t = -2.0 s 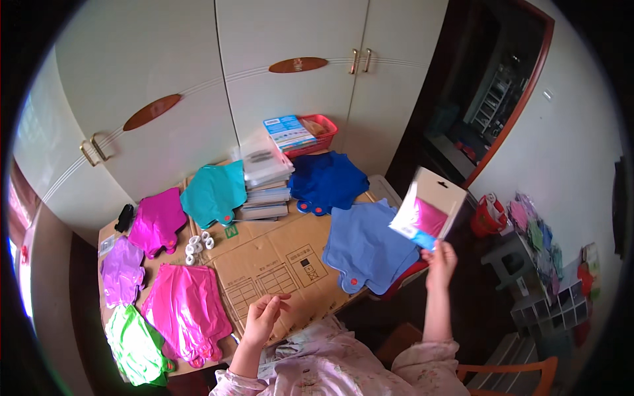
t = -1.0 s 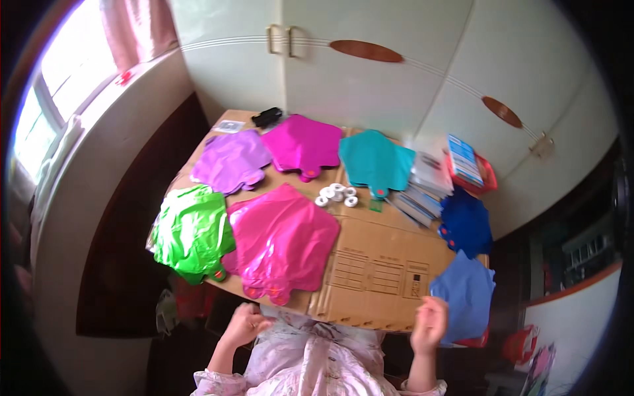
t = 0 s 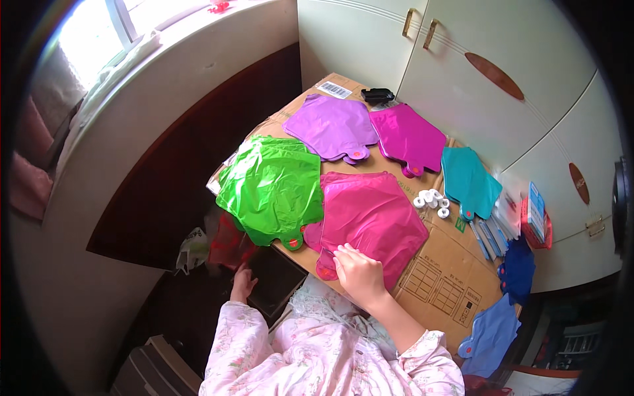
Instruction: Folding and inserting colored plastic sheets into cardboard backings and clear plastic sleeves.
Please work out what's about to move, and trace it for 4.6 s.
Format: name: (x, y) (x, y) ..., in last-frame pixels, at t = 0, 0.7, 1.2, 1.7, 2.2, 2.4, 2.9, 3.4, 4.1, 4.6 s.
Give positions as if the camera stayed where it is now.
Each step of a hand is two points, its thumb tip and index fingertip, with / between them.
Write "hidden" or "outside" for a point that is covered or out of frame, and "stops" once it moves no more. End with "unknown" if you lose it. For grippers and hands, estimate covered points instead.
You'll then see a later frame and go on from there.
pink star-shaped foil sheet: (371, 222) (371, 223) (371, 221) (372, 220) (375, 218) (377, 219) (471, 203) (509, 286) (472, 300) (492, 293)
left hand: (249, 273)/(246, 262) (253, 272)/(253, 265) (259, 279)/(259, 267) (315, 261)/(324, 250) (330, 256)/(326, 247) (336, 254)/(331, 241) (336, 261)/(329, 230) (335, 265)/(351, 228) (418, 295)/(441, 272) (438, 307)/(461, 286)
right hand: (334, 261)/(337, 252) (336, 257)/(342, 256) (335, 254)/(342, 252) (336, 253)/(343, 246) (350, 236)/(351, 235) (390, 222)/(384, 220) (520, 198)/(512, 190) (441, 308)/(449, 306) (427, 327)/(440, 317) (471, 329)/(472, 330)

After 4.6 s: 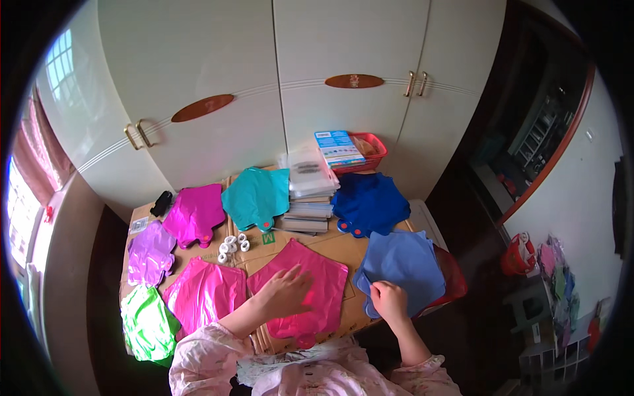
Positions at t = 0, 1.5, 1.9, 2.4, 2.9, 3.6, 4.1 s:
light blue star-shaped foil sheet: (402, 269) (458, 200) (450, 253) (435, 261) (435, 260) (439, 191) (380, 203)
left hand: (308, 309)/(310, 277) (361, 297)/(371, 290) (359, 296)/(371, 289) (357, 297)/(369, 290) (355, 297)/(364, 290) (358, 299)/(369, 290) (338, 266)/(343, 250)
right hand: (372, 288)/(375, 286) (501, 152)/(497, 148) (458, 206)/(466, 192) (460, 288)/(439, 293) (458, 268)/(459, 265) (408, 216)/(407, 214) (388, 232)/(387, 231)

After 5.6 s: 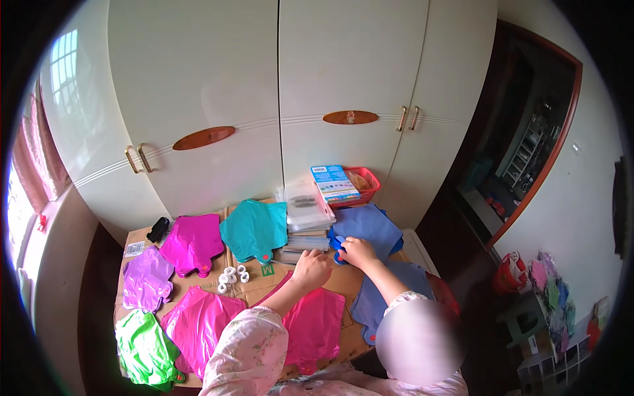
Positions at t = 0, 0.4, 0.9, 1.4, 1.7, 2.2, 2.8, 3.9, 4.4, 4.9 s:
light blue star-shaped foil sheet: (369, 229) (371, 229) (377, 222) (451, 220) (440, 139) (260, 214) (256, 220) (265, 214) (289, 178) (301, 139)
dark blue star-shaped foil sheet: (337, 241) (346, 247) (359, 234) (456, 211) (429, 115) (322, 179) (218, 247) (215, 229) (241, 182) (274, 133)
teal star-shaped foil sheet: (254, 229) (254, 229) (254, 229) (254, 229) (254, 229) (254, 229) (254, 229) (259, 241) (284, 193) (303, 159)
left hand: (328, 269)/(327, 267) (333, 248)/(332, 244) (341, 258)/(346, 248) (345, 256)/(349, 247) (336, 257)/(340, 245) (231, 256)/(231, 249) (237, 256)/(238, 246) (246, 258)/(246, 257) (250, 259)/(251, 252) (255, 260)/(254, 257)
right hand: (343, 248)/(346, 250) (343, 243)/(346, 242) (364, 228)/(365, 229) (476, 202)/(476, 205) (416, 155)/(416, 150) (259, 243)/(260, 242) (253, 247)/(254, 245) (258, 233)/(261, 234) (311, 163)/(314, 167) (330, 111)/(336, 113)

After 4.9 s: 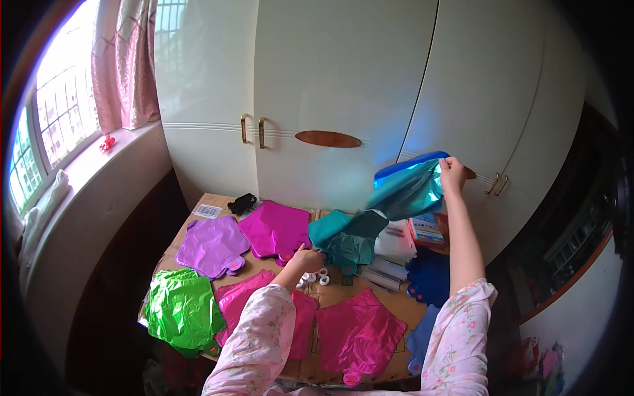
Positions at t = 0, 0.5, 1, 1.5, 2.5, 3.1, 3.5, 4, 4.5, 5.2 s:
light blue star-shaped foil sheet: (408, 173) (390, 174) (286, 213) (277, 224) (277, 223) (302, 178) (266, 205) (216, 245) (216, 240) (217, 240)
dark blue star-shaped foil sheet: (406, 163) (334, 182) (262, 202) (245, 223) (245, 221) (223, 228) (207, 234) (187, 241) stops
teal star-shaped foil sheet: (404, 191) (393, 183) hidden hidden hidden (300, 176) (256, 198) (193, 233) hidden hidden
magenta star-shaped foil sheet: (274, 229) (274, 229) (274, 229) (274, 229) (263, 248) (292, 210) (331, 187) (181, 240) hidden hidden
left hand: (320, 266)/(319, 263) (316, 262)/(320, 256) (257, 257)/(255, 256) (251, 260)/(249, 261) (258, 258)/(258, 251) (268, 253)/(257, 239) (266, 253)/(259, 235) (203, 276)/(197, 267) (203, 274)/(195, 269) (195, 270)/(191, 265)
right hand: (441, 158)/(444, 161) (414, 145)/(420, 148) (278, 238)/(279, 238) (272, 246)/(271, 247) (265, 246)/(269, 244) (326, 196)/(327, 199) (351, 170)/(353, 163) (211, 277)/(215, 277) (216, 279)/(220, 274) (211, 267)/(212, 267)

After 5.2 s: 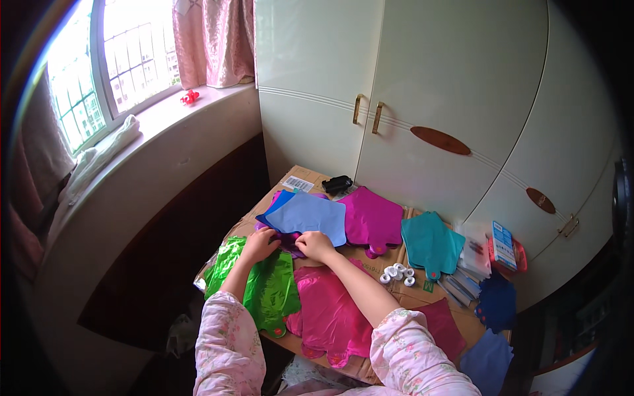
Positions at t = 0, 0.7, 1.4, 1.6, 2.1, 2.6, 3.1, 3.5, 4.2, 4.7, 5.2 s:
light blue star-shaped foil sheet: (310, 217) (311, 217) (313, 215) (312, 215) (312, 217) (313, 216) (363, 208) (345, 187) (274, 284) stops
dark blue star-shaped foil sheet: (274, 208) (279, 201) (278, 201) (277, 201) (278, 201) (277, 201) (299, 182) (330, 157) (232, 266) (228, 275) (227, 277)
magenta star-shaped foil sheet: hidden (280, 224) (282, 223) (281, 223) (281, 222) (282, 221) (392, 157) hidden hidden hidden hidden
light purple star-shaped foil sheet: (287, 244) (291, 245) (287, 240) (286, 240) (291, 242) (289, 239) (367, 178) (315, 166) hidden hidden hidden
green star-shaped foil sheet: (261, 283) (261, 283) (261, 283) (261, 283) (261, 283) (261, 283) (261, 283) (261, 283) (261, 283) (261, 283) (232, 324)
left hand: (279, 242)/(275, 236) (282, 246)/(288, 239) (273, 235)/(261, 232) (265, 234)/(252, 230) (285, 246)/(291, 239) (277, 236)/(259, 229) (285, 239)/(258, 222) (266, 257)/(255, 232) (254, 283)/(251, 267) (210, 297)/(209, 290) (235, 309)/(227, 300)
right hand: (297, 243)/(297, 243) (297, 243)/(300, 242) (299, 241)/(300, 240) (298, 243)/(300, 240) (296, 243)/(300, 241) (298, 241)/(301, 240) (396, 176)/(396, 177) (326, 218)/(320, 213) (257, 327)/(259, 326) (253, 317)/(254, 312) (254, 320)/(255, 314)

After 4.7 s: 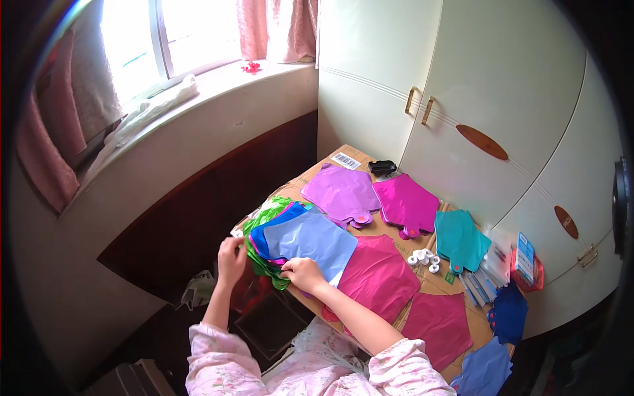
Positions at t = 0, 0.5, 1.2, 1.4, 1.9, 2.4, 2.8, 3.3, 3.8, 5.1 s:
light blue star-shaped foil sheet: (310, 244) (308, 245) (405, 267) (471, 290) (451, 341) (436, 336) (438, 332) (424, 331) (414, 336) (421, 342)
dark blue star-shaped foil sheet: (267, 229) (265, 230) (351, 268) (379, 279) (445, 301) (428, 298) (431, 294) hidden hidden hidden
teal star-shaped foil sheet: hidden hidden (385, 263) (461, 281) hidden hidden hidden hidden hidden hidden
green star-shaped foil sheet: (260, 247) (272, 259) (413, 220) (500, 242) hidden hidden hidden hidden hidden hidden
left hand: (245, 246)/(245, 239) (265, 263)/(259, 253) (270, 267)/(257, 240) (267, 263)/(255, 236) (409, 345)/(412, 323) (400, 330)/(410, 313) (392, 332)/(401, 307) (386, 370)/(389, 378) (388, 373)/(390, 379) (392, 376)/(391, 384)
right hand: (282, 273)/(283, 269) (282, 275)/(284, 271) (445, 211)/(440, 205) (523, 245)/(524, 242) (409, 367)/(411, 366) (431, 374)/(452, 367) (439, 360)/(457, 353) (450, 322)/(462, 315) (444, 319)/(451, 309) (450, 300)/(449, 301)

